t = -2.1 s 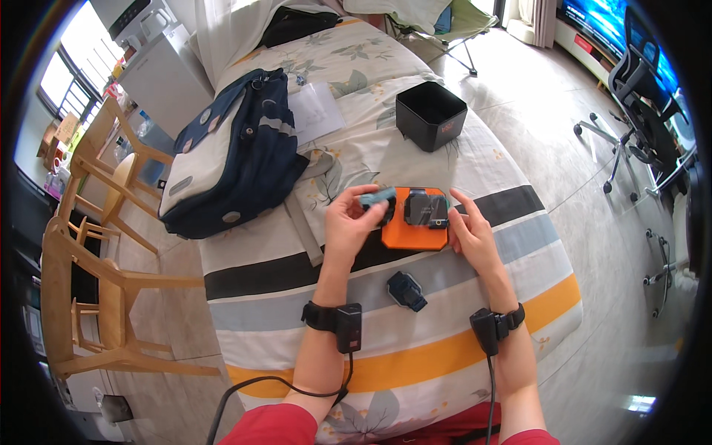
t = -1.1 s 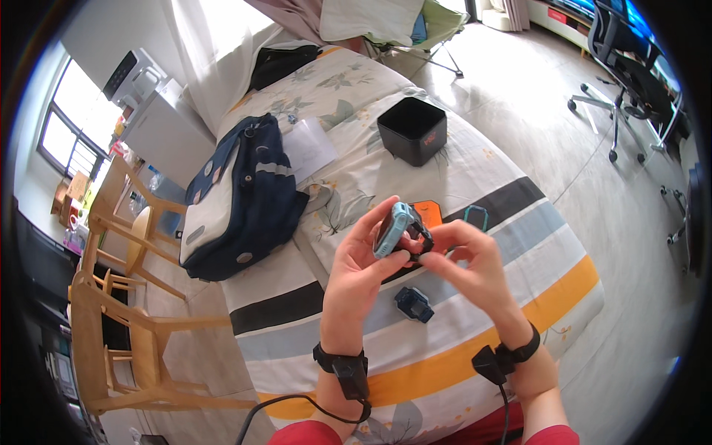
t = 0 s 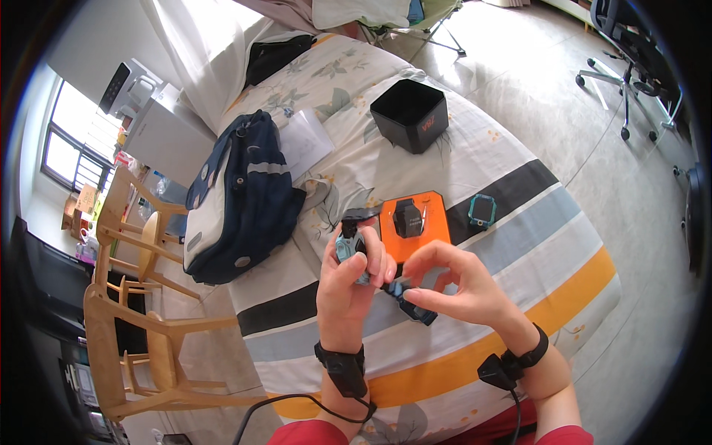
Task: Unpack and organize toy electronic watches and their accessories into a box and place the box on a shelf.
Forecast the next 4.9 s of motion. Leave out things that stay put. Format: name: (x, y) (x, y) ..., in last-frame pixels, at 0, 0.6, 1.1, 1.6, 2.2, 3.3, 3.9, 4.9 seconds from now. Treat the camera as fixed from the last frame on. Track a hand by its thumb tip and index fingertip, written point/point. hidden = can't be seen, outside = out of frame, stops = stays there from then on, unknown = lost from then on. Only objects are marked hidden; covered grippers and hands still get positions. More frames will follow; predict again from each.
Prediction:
light blue toy watch: (353, 249) (399, 262) (403, 222) (364, 212) (381, 213) (431, 154) (416, 152) (403, 169)
left hand: (349, 262)/(363, 229) (440, 282)/(412, 231) (418, 248)/(393, 198) (373, 234)/(360, 200) (392, 233)/(372, 197) (410, 242)/(373, 195) (409, 239)/(399, 217) (409, 237)/(392, 212)
right hand: (409, 296)/(410, 269) (424, 217)/(424, 232) (403, 173)/(406, 175) (397, 206)/(422, 206) (413, 221)/(423, 215) (431, 158)/(419, 152) (414, 152)/(409, 149) (398, 174)/(398, 162)

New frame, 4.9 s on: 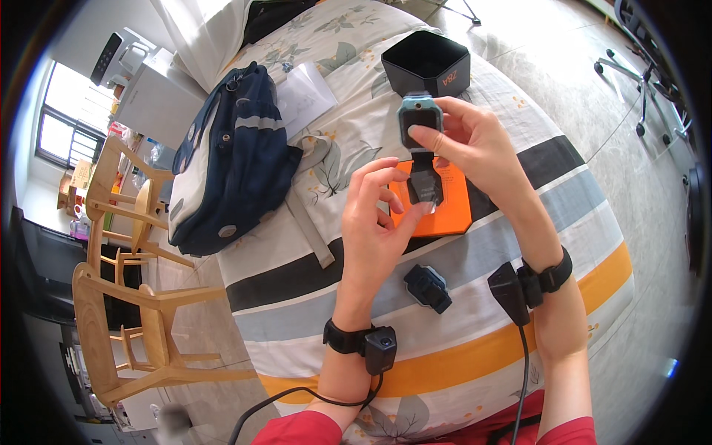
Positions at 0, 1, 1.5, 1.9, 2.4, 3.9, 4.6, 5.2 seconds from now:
light blue toy watch: (421, 125) (421, 178) (423, 192) (412, 195) (405, 197) (399, 199) (389, 201) (395, 198)
left hand: (422, 208)/(404, 176) (433, 212)/(395, 152) (427, 220)/(411, 161) (420, 226)/(403, 164) (418, 228)/(392, 164) (414, 223)/(391, 159) (410, 223)/(383, 163) (417, 221)/(395, 158)
right hand: (415, 130)/(413, 117) (419, 156)/(415, 161) (420, 154)/(423, 160) (422, 146)/(417, 148) (446, 190)/(440, 185) (435, 177)/(433, 172) (431, 184)/(422, 170) (517, 173)/(525, 146)

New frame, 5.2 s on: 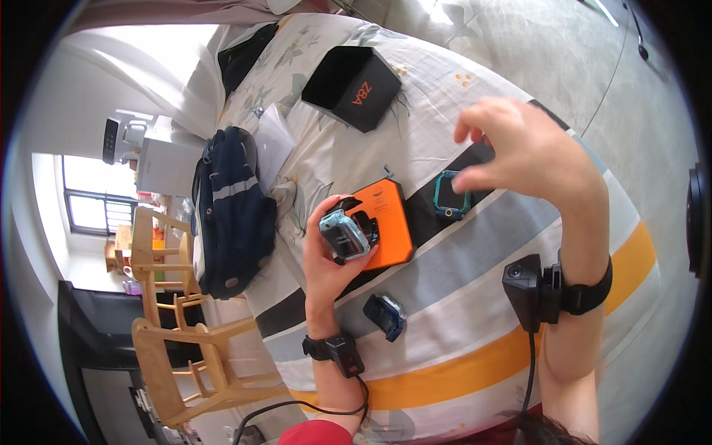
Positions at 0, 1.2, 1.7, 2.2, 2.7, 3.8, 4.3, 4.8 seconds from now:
light blue toy watch: (345, 234) (371, 228) (378, 225) (381, 226) (380, 221) (379, 226) (382, 220) hidden
teal watch case frame: (452, 194) (397, 210) (397, 210) hidden hidden hidden hidden hidden
black box lid: (350, 88) (350, 88) (350, 88) (350, 88) (350, 88) (354, 82) (306, 224) (292, 258)
left hand: (377, 247)/(335, 196) (388, 252)/(359, 195) (388, 248)/(359, 196) (390, 249)/(357, 194) (391, 246)/(355, 193) (396, 249)/(357, 197) (394, 243)/(357, 192) (400, 246)/(367, 197)
right hand: (467, 176)/(473, 138) (416, 237)/(383, 187) (414, 101)/(429, 83) (414, 161)/(421, 152) (420, 244)/(424, 236) (375, 107)/(410, 21) (462, 235)/(331, 137) (371, 261)/(309, 214)

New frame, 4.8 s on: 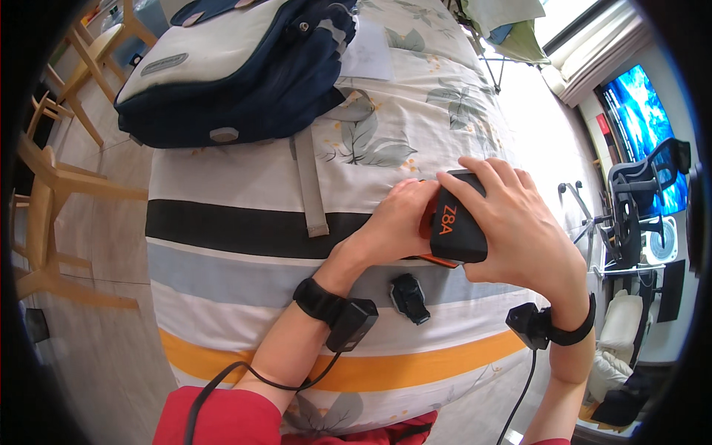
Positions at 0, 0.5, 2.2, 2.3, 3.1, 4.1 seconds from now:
black box lid: (462, 217) (467, 230) (454, 199) (452, 199) (437, 197) (445, 201)
left hand: (442, 247)/(451, 195) (441, 238)/(449, 191) (430, 252)/(433, 160) (429, 251)/(433, 160) (411, 250)/(420, 143) (415, 246)/(423, 142)
right hand: (477, 257)/(451, 179) (452, 250)/(520, 186) (487, 250)/(474, 158) (488, 251)/(473, 161) (481, 245)/(452, 158) (485, 250)/(464, 159)

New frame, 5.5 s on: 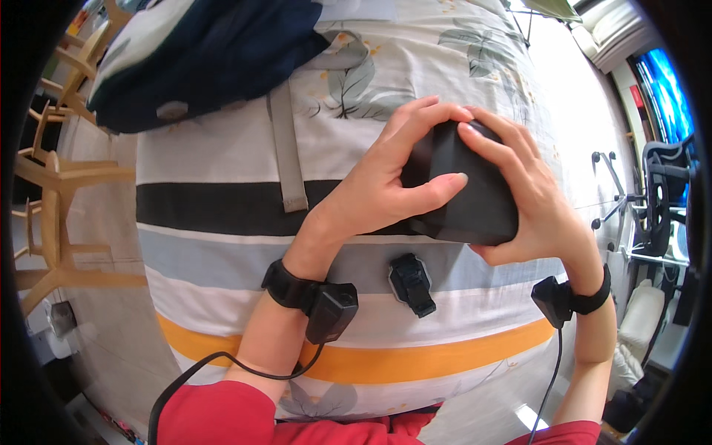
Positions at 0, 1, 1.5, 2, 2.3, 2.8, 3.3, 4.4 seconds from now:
black box lid: (462, 184) (460, 183) (502, 174) (514, 162) (535, 198) outside hidden hidden
left hand: (443, 182)/(461, 114) (432, 160)/(425, 127) (402, 130)/(415, 110) (414, 154)/(419, 178) (394, 308)/(421, 273) unknown
right hand: (485, 233)/(464, 132) (513, 187)/(486, 152) (553, 195)/(512, 171) (553, 198)/(532, 164) (575, 232)/(545, 192) unknown

